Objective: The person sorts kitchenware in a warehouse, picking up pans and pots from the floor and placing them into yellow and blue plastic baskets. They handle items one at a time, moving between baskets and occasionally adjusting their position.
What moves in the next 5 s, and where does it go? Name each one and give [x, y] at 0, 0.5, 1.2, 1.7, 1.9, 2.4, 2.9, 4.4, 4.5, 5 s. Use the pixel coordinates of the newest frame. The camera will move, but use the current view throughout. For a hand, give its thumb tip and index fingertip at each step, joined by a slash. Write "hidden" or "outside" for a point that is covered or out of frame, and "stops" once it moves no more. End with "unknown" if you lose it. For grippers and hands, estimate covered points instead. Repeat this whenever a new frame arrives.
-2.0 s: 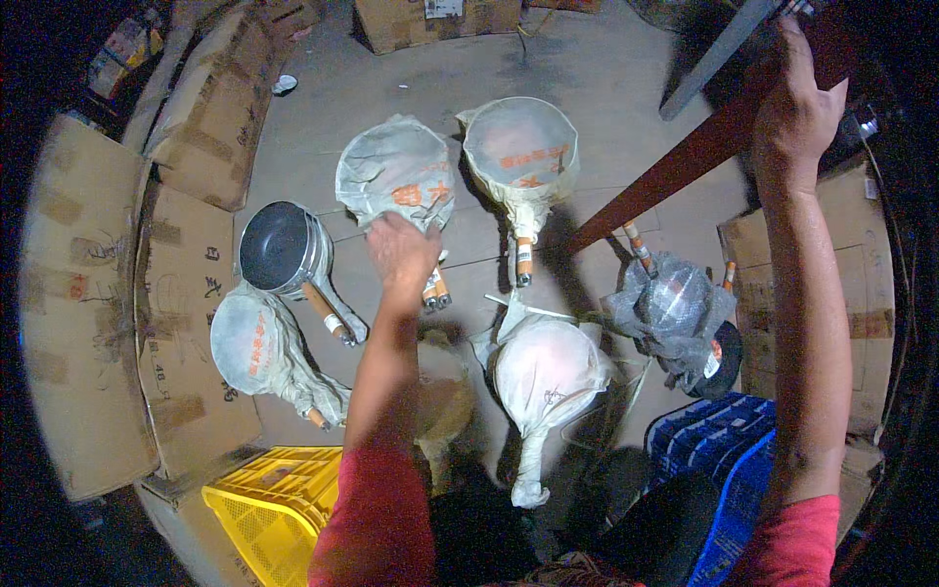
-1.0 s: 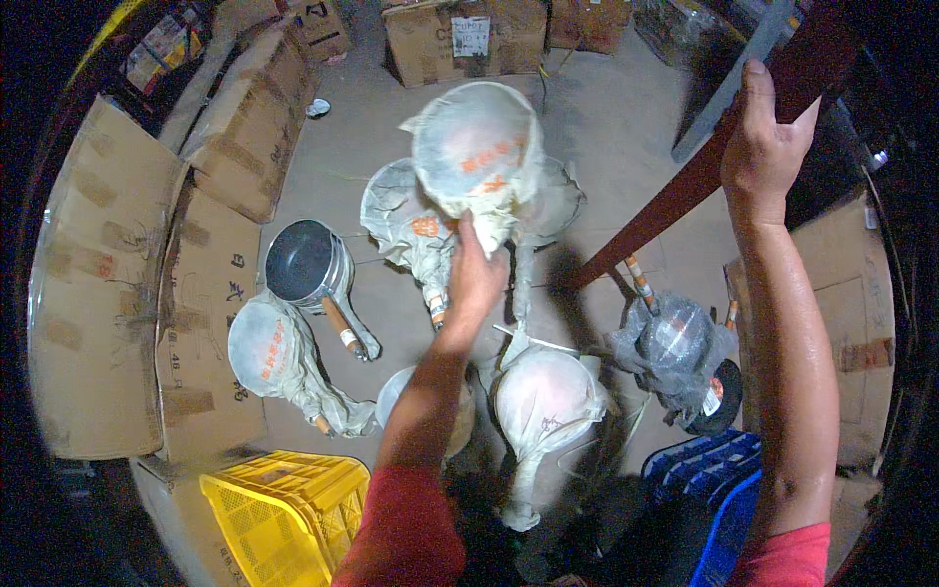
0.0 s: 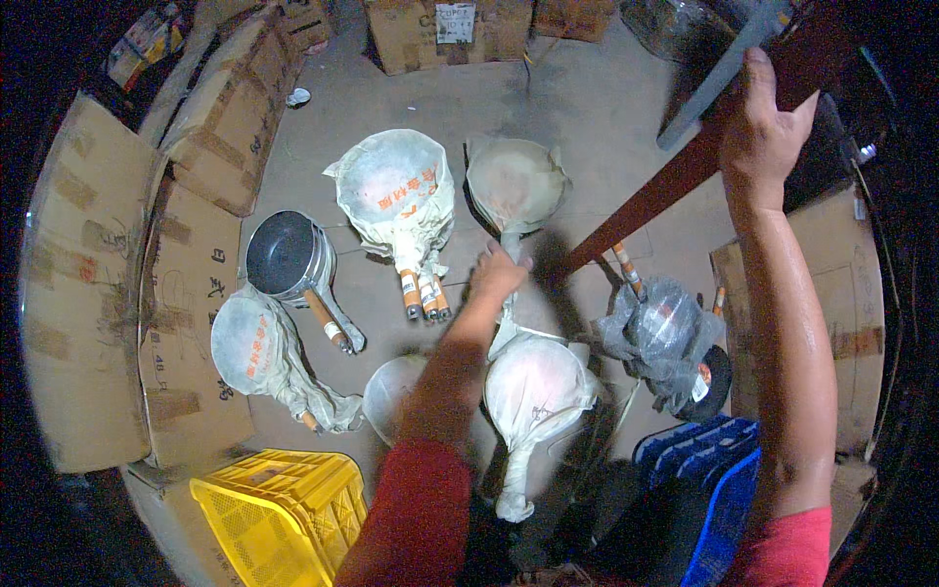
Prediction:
plain cloth-wrapped pan: [516, 185] [483, 110] [392, 178] [388, 171] stops
bubble-wrapped frying pan: [663, 323] [663, 323] [663, 323] [663, 323] [663, 323] [658, 320] [652, 333] [624, 391] stops
left hand: [524, 256]/[491, 245] [493, 233]/[457, 197] [422, 259]/[392, 224] [497, 392]/[498, 350] [481, 394]/[491, 351] [480, 397]/[473, 350] [485, 399]/[476, 352] [551, 295]/[554, 293] stops
right hand: [746, 60]/[768, 34] [741, 53]/[773, 38] [744, 39]/[773, 36] [732, 48]/[762, 36] [715, 177]/[747, 139] [628, 369]/[644, 348] [635, 378]/[635, 370] [579, 422]/[589, 403] stops

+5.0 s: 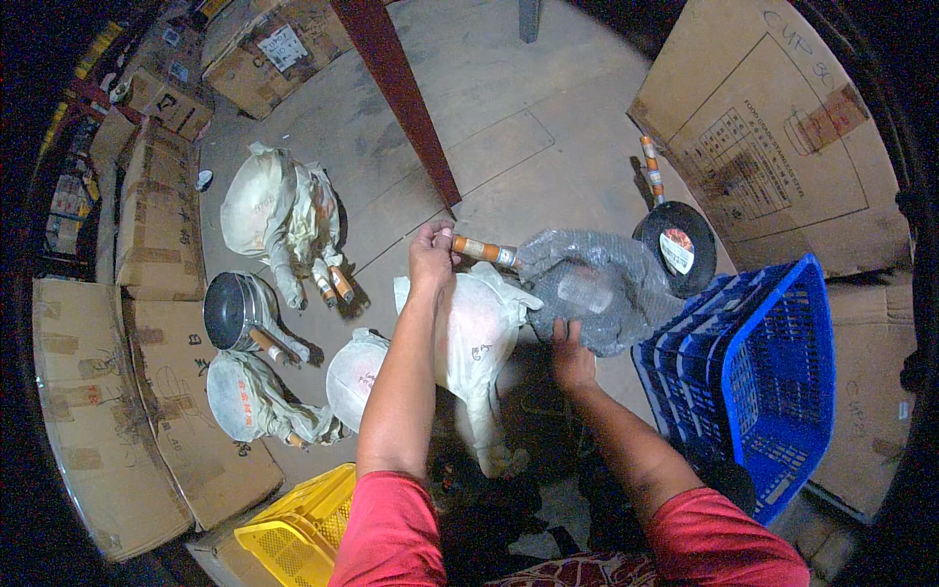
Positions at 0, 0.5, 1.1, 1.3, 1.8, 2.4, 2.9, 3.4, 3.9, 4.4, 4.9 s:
bubble-wrapped frying pan: [585, 291] [583, 286] [586, 236] [584, 233] [584, 233] [585, 235] [582, 226] [558, 180] [560, 193] stops
left hand: [447, 227]/[452, 226] [446, 230]/[442, 221] [468, 266]/[459, 249] [474, 268]/[466, 262] [475, 270]/[465, 267] [472, 270]/[463, 265] [479, 276]/[462, 268] [507, 280]/[485, 275] [450, 249]/[429, 225] [465, 292]/[447, 273] [458, 313]/[444, 281]
right hand: [559, 347]/[559, 322] [557, 341]/[561, 319] [607, 286]/[614, 253] [599, 286]/[616, 249] [581, 291]/[605, 263] [580, 296]/[600, 269] [560, 253]/[567, 258] [603, 266]/[633, 250] [612, 266]/[626, 231] [574, 251]/[573, 216] [663, 303]/[676, 257]

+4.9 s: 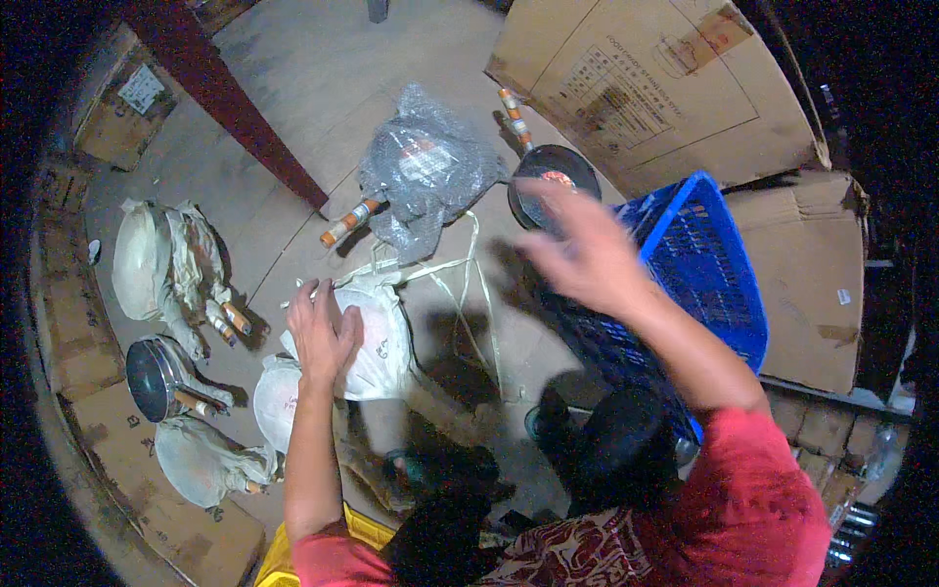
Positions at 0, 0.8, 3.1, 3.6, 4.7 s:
blue plastic basket: [678, 286] [651, 319] [763, 436] stops
left hand: [351, 313]/[328, 286] [422, 542]/[415, 526] outside outside [762, 536]/[744, 531]
right hand: [546, 252]/[550, 203] [694, 455]/[693, 440] [740, 492]/[735, 485] [849, 429]/[840, 411] [815, 258]/[788, 258]

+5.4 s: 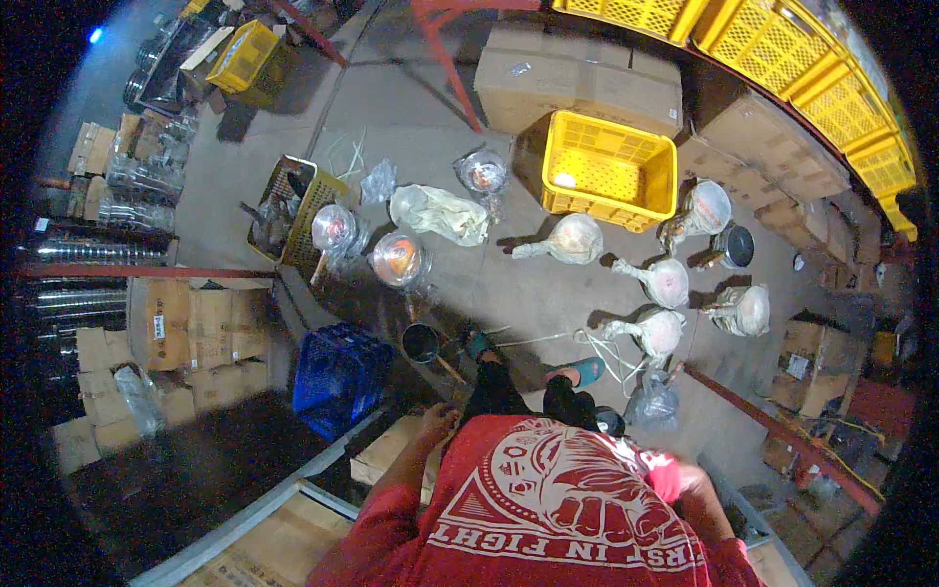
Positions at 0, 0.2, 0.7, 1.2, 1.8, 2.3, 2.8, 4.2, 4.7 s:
left hand: [457, 413]/[450, 409] [430, 393]/[424, 386] [402, 408]/[403, 405] [433, 411]/[424, 404] [465, 408]/[453, 400] [470, 430]/[463, 423] [426, 410]/[425, 408] [415, 340]/[415, 344] [407, 354]/[407, 359]
right hand: [661, 448]/[656, 449] [649, 439]/[646, 439] [560, 429]/[563, 425] [561, 435]/[561, 433] [630, 443]/[628, 438] [649, 401]/[646, 390] [575, 358]/[577, 352] [562, 237]/[567, 239] [539, 224]/[542, 226]

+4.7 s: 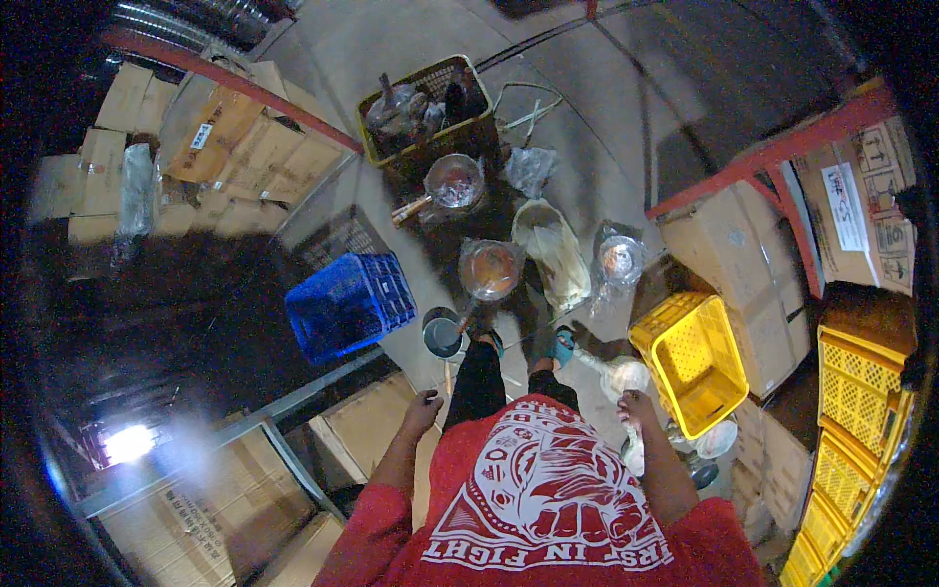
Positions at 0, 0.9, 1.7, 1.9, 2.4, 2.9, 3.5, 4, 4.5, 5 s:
plastic-wrapped steel saucepan: [455, 183] [455, 183] [455, 183] [455, 183] [453, 182] [491, 191] [623, 261] stops
left hand: [442, 399]/[435, 392] [418, 279]/[413, 274] [409, 252]/[400, 251] [406, 236]/[394, 226] [407, 230]/[406, 215] [455, 256]/[448, 255] [602, 302]/[593, 308] [606, 301]/[597, 302] [619, 313]/[617, 311] [610, 304]/[604, 302]
right hand: [623, 393]/[622, 393] [562, 402]/[562, 402] [576, 420]/[573, 425] [572, 421]/[566, 427] [541, 440]/[536, 438] [562, 434]/[562, 434] [652, 332]/[673, 329] [655, 332]/[673, 326] stops

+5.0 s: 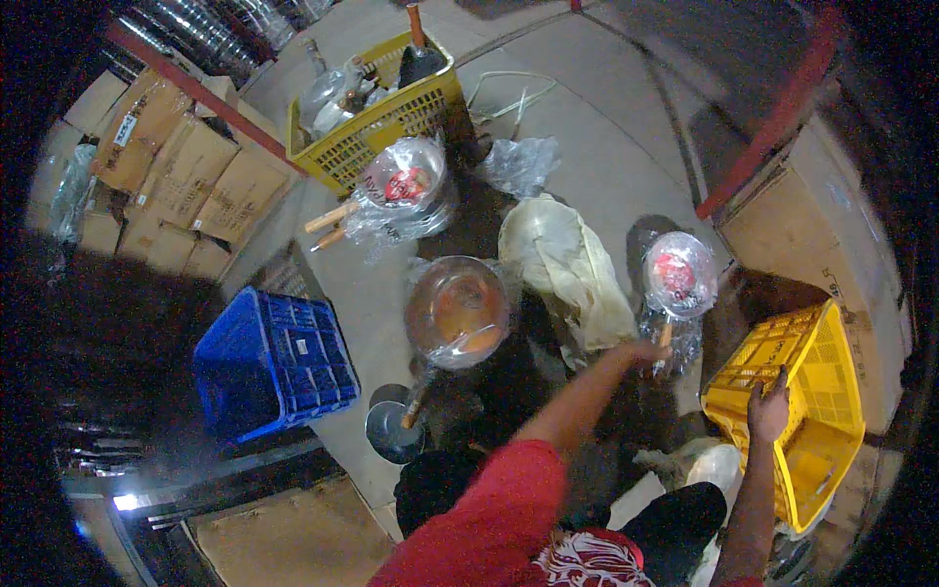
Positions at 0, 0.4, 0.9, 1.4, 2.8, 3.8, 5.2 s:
plastic-wrapped steel saucepan with red label: [403, 179] [403, 179] [403, 187] [393, 153] [687, 272] [687, 272] hidden
bare steel saucepan with wooden handle: hidden hidden hidden hidden [407, 187] [421, 141] [692, 268]
left hand: [672, 357]/[659, 356] [416, 193]/[409, 177] [360, 233]/[336, 218] [361, 233]/[346, 223] [623, 287]/[613, 272] [404, 243]/[393, 242] [682, 347]/[671, 316]

